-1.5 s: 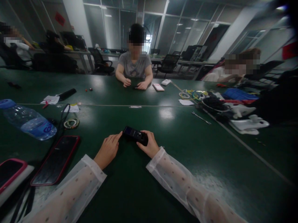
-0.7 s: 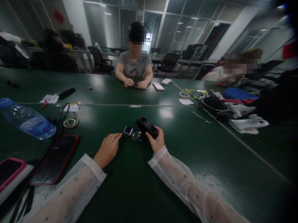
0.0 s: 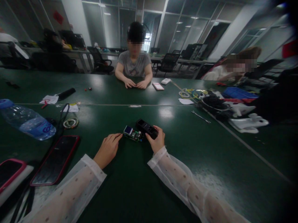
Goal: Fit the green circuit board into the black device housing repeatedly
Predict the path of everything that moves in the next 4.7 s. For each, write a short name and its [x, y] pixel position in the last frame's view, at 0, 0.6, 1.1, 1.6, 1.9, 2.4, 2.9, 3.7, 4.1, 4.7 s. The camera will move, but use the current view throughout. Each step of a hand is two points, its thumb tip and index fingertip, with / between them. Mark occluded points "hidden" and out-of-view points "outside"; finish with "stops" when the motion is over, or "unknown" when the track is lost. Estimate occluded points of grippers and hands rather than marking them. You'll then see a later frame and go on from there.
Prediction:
black device housing: [147, 129] [147, 129] [147, 129] [142, 127] [139, 132] [136, 134] stops
right hand: [148, 134]/[153, 126] [148, 134]/[152, 127] [148, 134]/[153, 127] [145, 135]/[151, 126] [142, 138]/[146, 128] [138, 141]/[141, 130] stops

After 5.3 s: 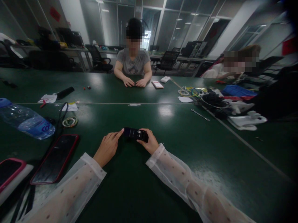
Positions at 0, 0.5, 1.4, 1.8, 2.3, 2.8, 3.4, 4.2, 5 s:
black device housing: [136, 134] [136, 134] [135, 133] [141, 128] [147, 126] [144, 127] [144, 128] [141, 126] [133, 132]
left hand: [117, 141]/[123, 130] [117, 141]/[123, 129] [117, 141]/[121, 132] [117, 140]/[122, 132] [116, 142]/[124, 133] [116, 142]/[124, 132] [116, 142]/[124, 135] stops
right hand: [139, 141]/[140, 131] [139, 140]/[140, 130] [137, 141]/[140, 129] [141, 134]/[146, 126] [147, 132]/[152, 126] [145, 133]/[150, 127] [145, 133]/[150, 127] [143, 134]/[150, 125] [136, 140]/[138, 128]

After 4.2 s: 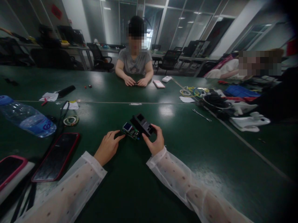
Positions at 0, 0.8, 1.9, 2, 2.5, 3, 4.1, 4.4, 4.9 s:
black device housing: [142, 126] [134, 132] [136, 133] [137, 133] [137, 133] [137, 133] [136, 132] [136, 132] [147, 123]
left hand: [116, 141]/[125, 136] [117, 141]/[124, 135] [118, 140]/[123, 132] [118, 140]/[124, 132] [118, 140]/[122, 129] [118, 140]/[123, 128] [118, 140]/[123, 128] [118, 140]/[122, 129] [118, 141]/[123, 134]
right hand: [144, 134]/[151, 125] [137, 140]/[139, 127] [139, 140]/[140, 129] [139, 139]/[140, 129] [139, 139]/[140, 128] [139, 139]/[140, 129] [138, 139]/[141, 128] [139, 139]/[141, 129] [148, 130]/[155, 124]

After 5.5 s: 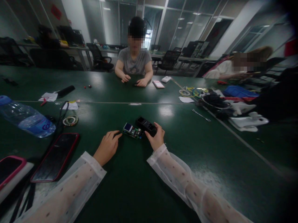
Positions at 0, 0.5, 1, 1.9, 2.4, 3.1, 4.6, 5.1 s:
black device housing: [147, 126] [148, 126] [148, 126] [137, 128] [134, 131] [134, 132] [149, 124] [149, 126]
right hand: [147, 132]/[154, 123] [150, 130]/[155, 122] [149, 131]/[154, 124] [141, 135]/[145, 124] [137, 139]/[139, 128] [137, 139]/[139, 128] [150, 130]/[156, 124] [148, 131]/[156, 123]

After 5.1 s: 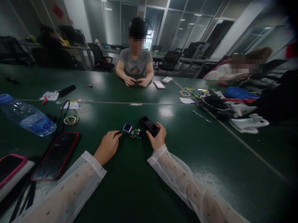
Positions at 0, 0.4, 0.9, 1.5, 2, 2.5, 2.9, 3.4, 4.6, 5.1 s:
black device housing: [149, 126] [149, 127] [138, 129] [134, 132] [134, 132] [134, 132] [135, 132] [142, 125] [148, 126] [139, 127]
right hand: [149, 131]/[157, 123] [149, 131]/[155, 125] [142, 135]/[145, 125] [137, 140]/[139, 128] [137, 140]/[140, 128] [137, 140]/[140, 128] [138, 140]/[140, 128] [145, 133]/[151, 123] [148, 131]/[154, 125] [142, 135]/[147, 125]

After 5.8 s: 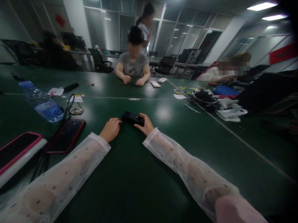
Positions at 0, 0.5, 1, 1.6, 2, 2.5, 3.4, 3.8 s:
black device housing: [133, 119] [132, 118] [133, 118] [135, 117] [144, 110] [143, 113] [136, 116] [135, 117]
left hand: [119, 125]/[122, 122] [119, 123]/[119, 124] [118, 115]/[119, 118] [118, 117]/[120, 118] [122, 118]/[124, 117] [126, 121]/[125, 117] [125, 121]/[126, 112] [126, 122]/[124, 107]
right hand: [135, 125]/[139, 114] [141, 120]/[142, 118] [135, 124]/[137, 116] [137, 121]/[139, 113] [145, 114]/[150, 109] [144, 117]/[148, 110] [139, 122]/[143, 113] [139, 122]/[141, 113]

